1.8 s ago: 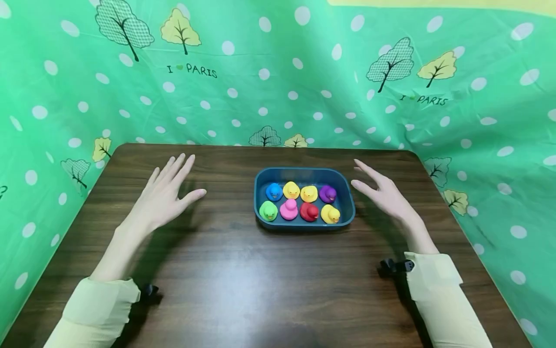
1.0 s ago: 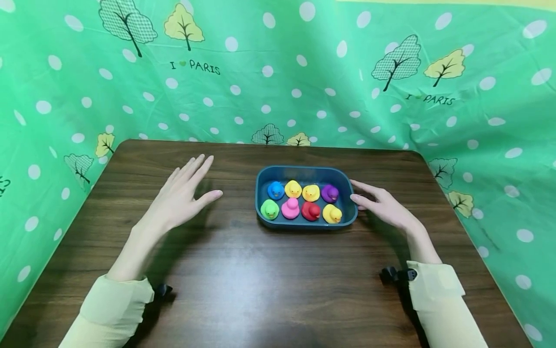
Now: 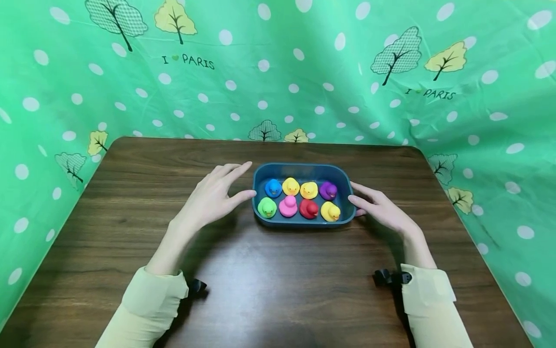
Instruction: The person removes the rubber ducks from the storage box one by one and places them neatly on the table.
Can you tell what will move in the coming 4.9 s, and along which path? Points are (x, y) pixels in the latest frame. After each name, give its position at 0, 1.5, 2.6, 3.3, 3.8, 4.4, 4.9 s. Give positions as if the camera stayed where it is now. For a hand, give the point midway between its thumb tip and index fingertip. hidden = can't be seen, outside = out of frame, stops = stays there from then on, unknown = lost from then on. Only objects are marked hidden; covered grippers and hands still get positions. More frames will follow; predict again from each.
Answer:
blue rubber duck: (273, 188) (273, 188) (275, 189) (275, 189) (271, 183) (251, 176) (236, 175)
left hand: (262, 178) (288, 189) (287, 190) (286, 187) (279, 182) (260, 175) (244, 174)

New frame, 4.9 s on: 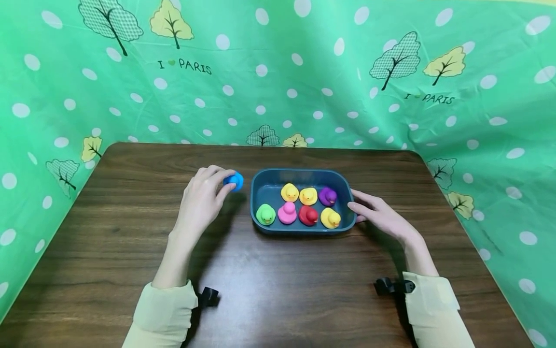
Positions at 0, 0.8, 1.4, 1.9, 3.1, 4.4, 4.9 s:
blue rubber duck: (235, 182) (233, 192) (236, 195) (236, 195) hidden (239, 193) (239, 193)
left hand: (243, 180) (241, 189) (244, 191) (245, 192) (276, 200) (285, 213) (285, 214)

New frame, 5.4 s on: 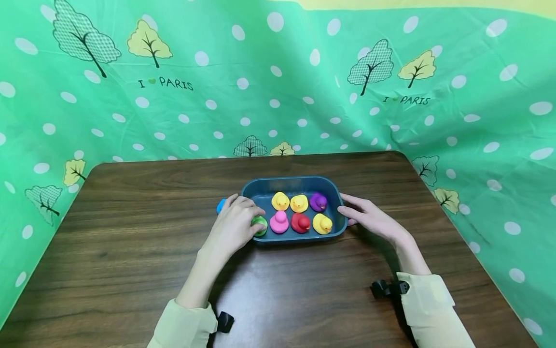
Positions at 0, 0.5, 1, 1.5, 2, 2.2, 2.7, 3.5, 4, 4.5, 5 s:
green rubber duck: (258, 226) (259, 226) (259, 226) (261, 219) (262, 215) (262, 212) (248, 208) (225, 213) (223, 226) (223, 229) (226, 230)
left hand: (273, 223) (273, 226) (271, 228) (274, 220) (275, 216) (273, 213) (258, 208) (233, 213) (233, 224) (231, 227) (235, 229)

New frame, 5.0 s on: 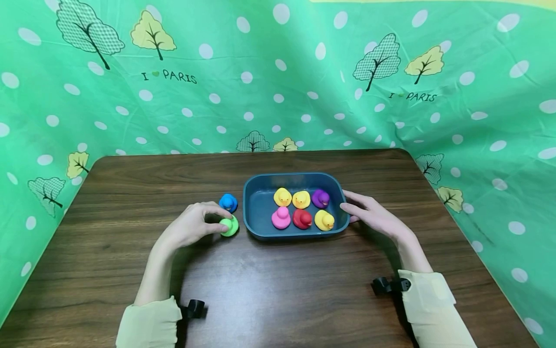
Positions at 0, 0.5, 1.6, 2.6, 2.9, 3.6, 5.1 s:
pink rubber duck: (281, 218) (281, 218) (281, 218) (281, 218) (281, 218) (282, 217) (270, 204)
left hand: (238, 224) (238, 226) (255, 208) (296, 207) (298, 208) (295, 210) (280, 199)

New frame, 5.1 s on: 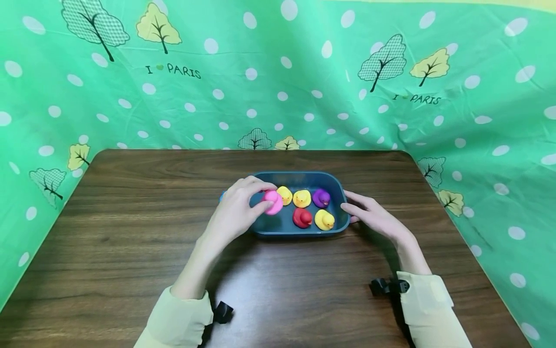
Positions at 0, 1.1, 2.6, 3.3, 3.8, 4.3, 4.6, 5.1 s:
pink rubber duck: (272, 202) (222, 194) (208, 200) stops
left hand: (283, 197) (230, 187) (216, 194) stops

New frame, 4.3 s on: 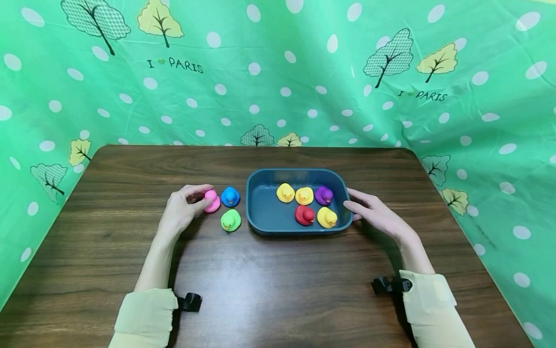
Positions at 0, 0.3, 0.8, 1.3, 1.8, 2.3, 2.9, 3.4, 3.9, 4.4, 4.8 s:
left hand: (218, 194) (217, 194) (217, 194) (215, 188) (240, 178) (289, 183) (300, 185) (301, 190) stops

